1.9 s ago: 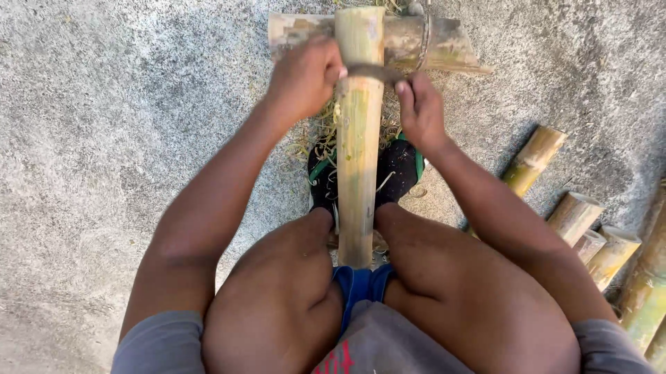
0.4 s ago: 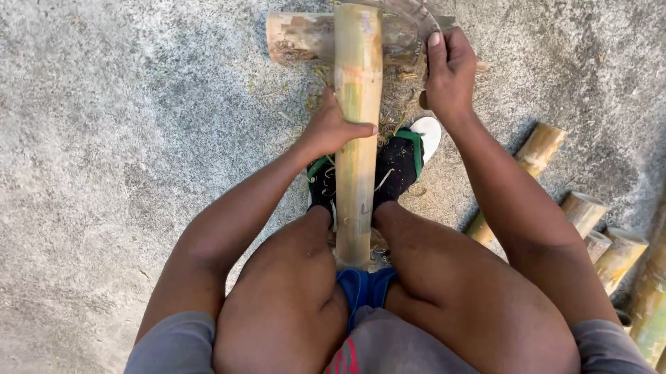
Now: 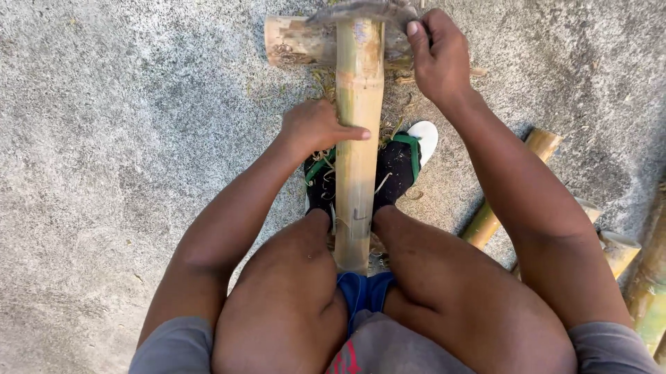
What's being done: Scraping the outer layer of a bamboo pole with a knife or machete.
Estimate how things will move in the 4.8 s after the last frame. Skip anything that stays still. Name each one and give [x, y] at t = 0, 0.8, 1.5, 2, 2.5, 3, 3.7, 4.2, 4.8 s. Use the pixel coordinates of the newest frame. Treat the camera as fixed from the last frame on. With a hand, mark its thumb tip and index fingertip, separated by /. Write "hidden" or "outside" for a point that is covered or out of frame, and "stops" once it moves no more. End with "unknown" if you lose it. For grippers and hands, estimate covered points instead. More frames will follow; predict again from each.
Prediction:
curved knife: [381, 9] [377, 8] [383, 74] [383, 68] [384, 45] [387, 113] [388, 68] [386, 78] [389, 31]
right hand: [415, 23]/[424, 36] [408, 21]/[412, 29] [409, 84]/[412, 94] [409, 73]/[409, 87] [408, 54]/[410, 65] [407, 111]/[407, 120] [409, 70]/[408, 83] [410, 84]/[410, 93] [410, 42]/[415, 54]

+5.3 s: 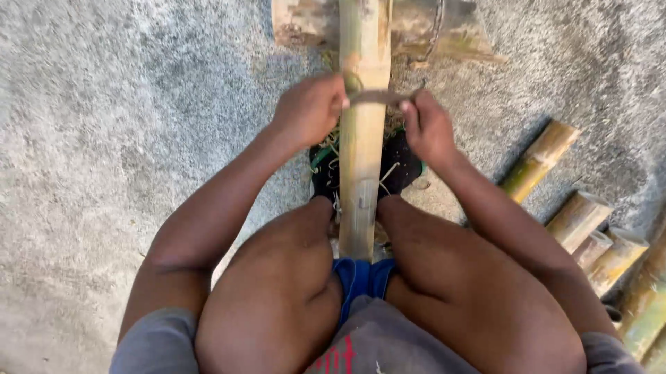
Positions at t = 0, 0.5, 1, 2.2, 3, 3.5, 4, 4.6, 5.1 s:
curved knife: [385, 98] outside outside outside [368, 38] [364, 29] outside [370, 18] outside
left hand: [340, 104]/[337, 106] outside outside unknown
right hand: [405, 104]/[408, 110] outside outside outside/[403, 17] [382, 72]/[416, 57] [382, 46]/[422, 37] [379, 4]/outside [382, 34]/[416, 9] [380, 14]/outside

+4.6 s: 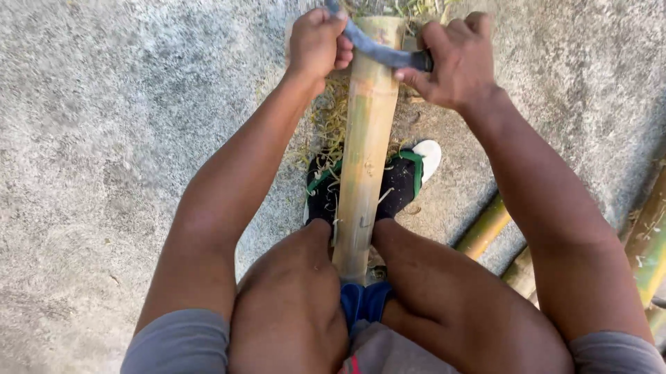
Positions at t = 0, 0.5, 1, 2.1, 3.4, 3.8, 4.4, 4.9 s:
curved knife: [387, 57] [390, 31] [391, 5] [403, 13] [388, 54] [397, 4] [397, 7] [407, 13]
left hand: [343, 14]/[343, 32] outside/[348, 7] outside outside [342, 4]/[346, 22] outside outside outside
right hand: [401, 74]/[430, 54] [401, 56]/[433, 42] [399, 26]/[439, 8] [413, 39]/[430, 17] [407, 77]/[435, 39] [406, 28]/outside [410, 32]/outside [417, 34]/outside

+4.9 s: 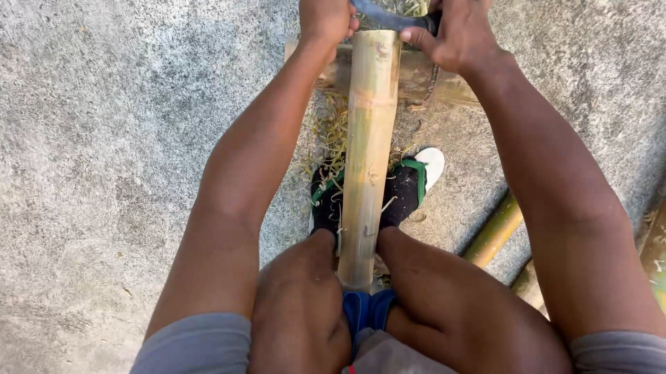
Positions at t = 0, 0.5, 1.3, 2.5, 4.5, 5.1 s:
curved knife: [393, 22] [391, 33] [431, 9] [395, 40] [395, 28] [385, 132]
left hand: outside/[346, 4] outside/[348, 11] [385, 127]/[356, 77] [357, 33]/[352, 41] unknown
right hand: [403, 42]/[439, 6] [405, 57]/[429, 23] [441, 11]/[435, 29] [413, 53]/[418, 77] [411, 42]/[416, 61] [401, 138]/[403, 149]

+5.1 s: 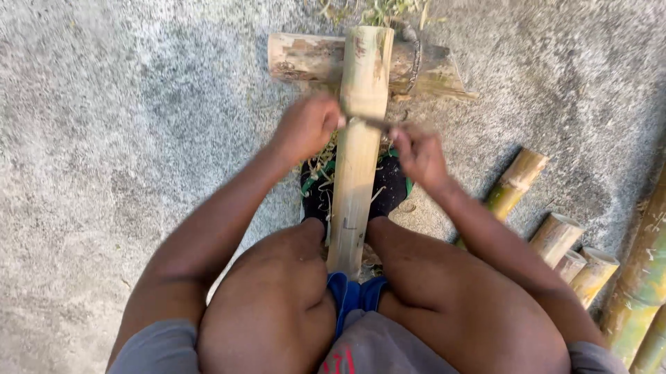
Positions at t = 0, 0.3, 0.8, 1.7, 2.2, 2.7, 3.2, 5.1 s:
curved knife: [377, 124] [378, 128] [390, 16] [385, 103] [388, 68] [389, 26] [378, 143] [388, 21]
left hand: [340, 115]/[330, 120] [334, 122]/[331, 131] [354, 3]/[344, 4] [348, 107]/[337, 111] [344, 67]/[338, 74] [352, 23]/[339, 27] [349, 142]/[336, 141] [342, 12]/[340, 15]
right hand: [392, 129]/[395, 140] [395, 131]/[396, 143] [404, 26]/[405, 40] [397, 119]/[403, 134] [405, 76]/[405, 83] [407, 36]/[414, 52] [399, 146]/[400, 155] [408, 28]/[413, 42]

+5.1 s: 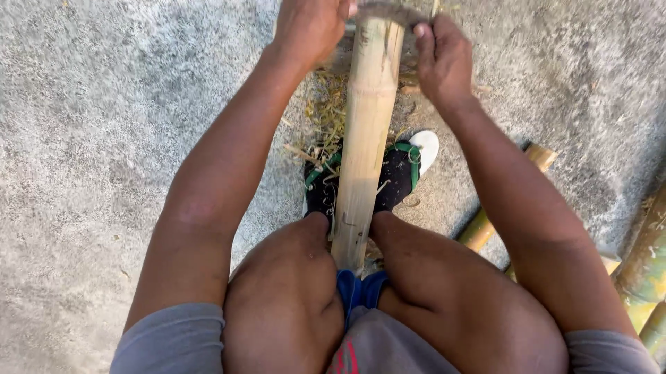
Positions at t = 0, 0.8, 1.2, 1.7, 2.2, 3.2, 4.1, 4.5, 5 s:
curved knife: [400, 15] [387, 130] [404, 13] [406, 9] [391, 123] [392, 67] outside [407, 40] outside
pale scraped bamboo pole: [363, 144] [363, 144] [363, 144] [363, 144] [363, 144] [363, 144] [363, 144] [380, 153] [381, 151]
left hand: [350, 3]/[347, 7] [344, 135]/[342, 138] [356, 2]/[349, 6] outside/[349, 4] [346, 126]/[343, 132] [355, 26]/[362, 41] unknown
right hand: [420, 22]/[425, 38] [406, 137]/[406, 149] [419, 24]/[426, 42] [425, 20]/[430, 35] [409, 131]/[409, 145] [403, 85]/[432, 69] [426, 28]/outside [424, 65]/[451, 32] [459, 23]/[476, 2]

